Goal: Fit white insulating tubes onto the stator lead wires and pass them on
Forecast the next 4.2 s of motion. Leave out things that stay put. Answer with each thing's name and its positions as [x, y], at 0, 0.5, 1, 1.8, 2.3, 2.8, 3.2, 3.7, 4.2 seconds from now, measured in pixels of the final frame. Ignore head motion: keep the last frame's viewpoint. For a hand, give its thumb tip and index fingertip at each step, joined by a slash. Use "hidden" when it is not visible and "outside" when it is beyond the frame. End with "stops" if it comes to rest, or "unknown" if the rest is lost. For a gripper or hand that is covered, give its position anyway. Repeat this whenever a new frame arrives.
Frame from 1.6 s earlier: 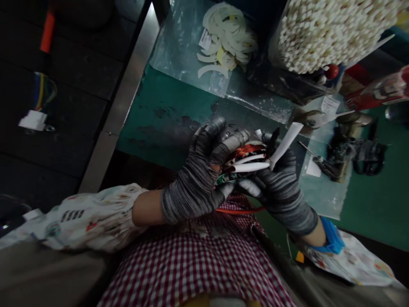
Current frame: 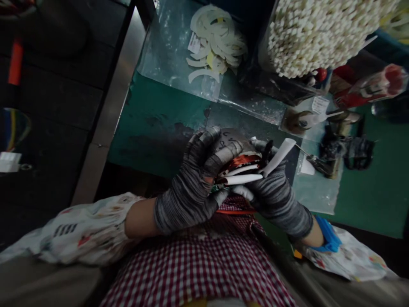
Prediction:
wound stator with orange cable and white sleeves: [238, 160] [212, 150] [196, 132] [197, 137] [200, 137] [195, 135] [195, 136] [197, 134] [193, 134]
white cable tie: hidden hidden hidden hidden hidden [203, 132] [212, 164] [209, 156] [204, 152]
left hand: [226, 185]/[241, 147] [208, 164]/[214, 114] [196, 160]/[203, 158] [184, 153]/[198, 156] [207, 161]/[203, 156] [208, 161]/[204, 157] [209, 162]/[206, 154] [209, 167]/[209, 152] [207, 159]/[207, 152]
right hand: [230, 189]/[233, 171] [215, 173]/[213, 145] [218, 141]/[208, 133] [404, 88]/[401, 99] unknown

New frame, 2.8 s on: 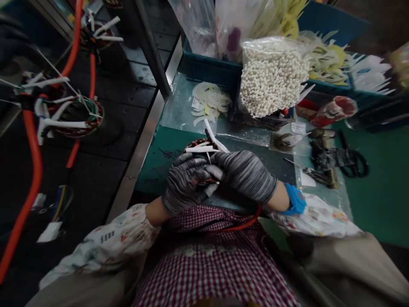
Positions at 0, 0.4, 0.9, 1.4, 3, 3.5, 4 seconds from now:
white cable tie: [209, 159] [218, 181] [215, 176] [211, 174] [225, 152] [227, 151] [228, 151]
white cable tie: hidden hidden hidden hidden hidden [220, 188] [205, 195]
left hand: [216, 181]/[211, 178] [216, 181]/[213, 175] [217, 186]/[215, 173] [214, 180]/[213, 174] [204, 182]/[199, 179] [204, 183]/[198, 178] [200, 188]/[199, 179]
right hand: [208, 168]/[211, 167] [217, 172]/[215, 171] [217, 187]/[211, 185] [198, 162]/[197, 161] [241, 113]/[248, 115] [238, 190]/[256, 195] [217, 224]/[209, 211]

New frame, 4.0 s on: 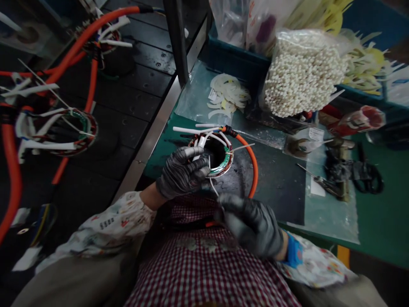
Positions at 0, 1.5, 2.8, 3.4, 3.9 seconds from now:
wound stator with orange cable and white sleeves: [213, 155] [212, 154] hidden [220, 176] [225, 178]
small white glue bottle: [309, 146] [309, 146] [302, 135] [228, 207] [237, 209]
white cable tie: [242, 148] [243, 147] hidden [255, 205] [249, 202]
white cable tie: [214, 188] [213, 179] hidden [225, 219] [232, 224]
left hand: [207, 180]/[208, 171] [207, 171]/[209, 156] unknown
right hand: [223, 218]/[217, 204] [217, 169]/[214, 167] [308, 145]/[315, 146] [226, 213]/[223, 196] [231, 207]/[228, 199]

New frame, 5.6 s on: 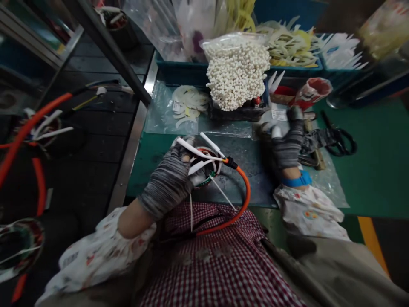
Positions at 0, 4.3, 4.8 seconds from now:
wound stator with orange cable and white sleeves: [202, 166] outside hidden
wound stator with orange cable and white sleeves: [52, 138] [136, 164] [179, 165]
left hand: [201, 172]/[201, 140] [18, 223]/[27, 216] [28, 218]/[50, 196]

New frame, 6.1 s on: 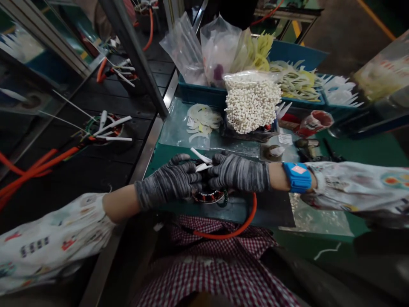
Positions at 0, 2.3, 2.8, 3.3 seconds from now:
curved white insulating paper: hidden [194, 129] [192, 138] [213, 197]
left hand: [197, 191]/[197, 189] [195, 138]/[192, 137] [188, 146]/[188, 141] [204, 206]/[215, 193]
right hand: [210, 185]/[208, 186] [257, 176]/[244, 169] [257, 177]/[237, 168] [260, 178]/[240, 166]

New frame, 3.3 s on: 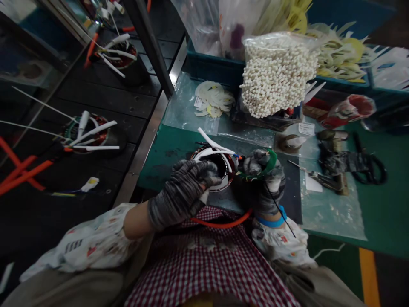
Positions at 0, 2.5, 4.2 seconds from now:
wound stator with orange cable and white sleeves: [213, 170] [228, 186] [200, 159]
left hand: [207, 194]/[219, 182] [230, 207]/[228, 175] [202, 181]/[204, 175]
right hand: [274, 169]/[251, 155] [240, 200]/[258, 169] [218, 165]/[209, 163]

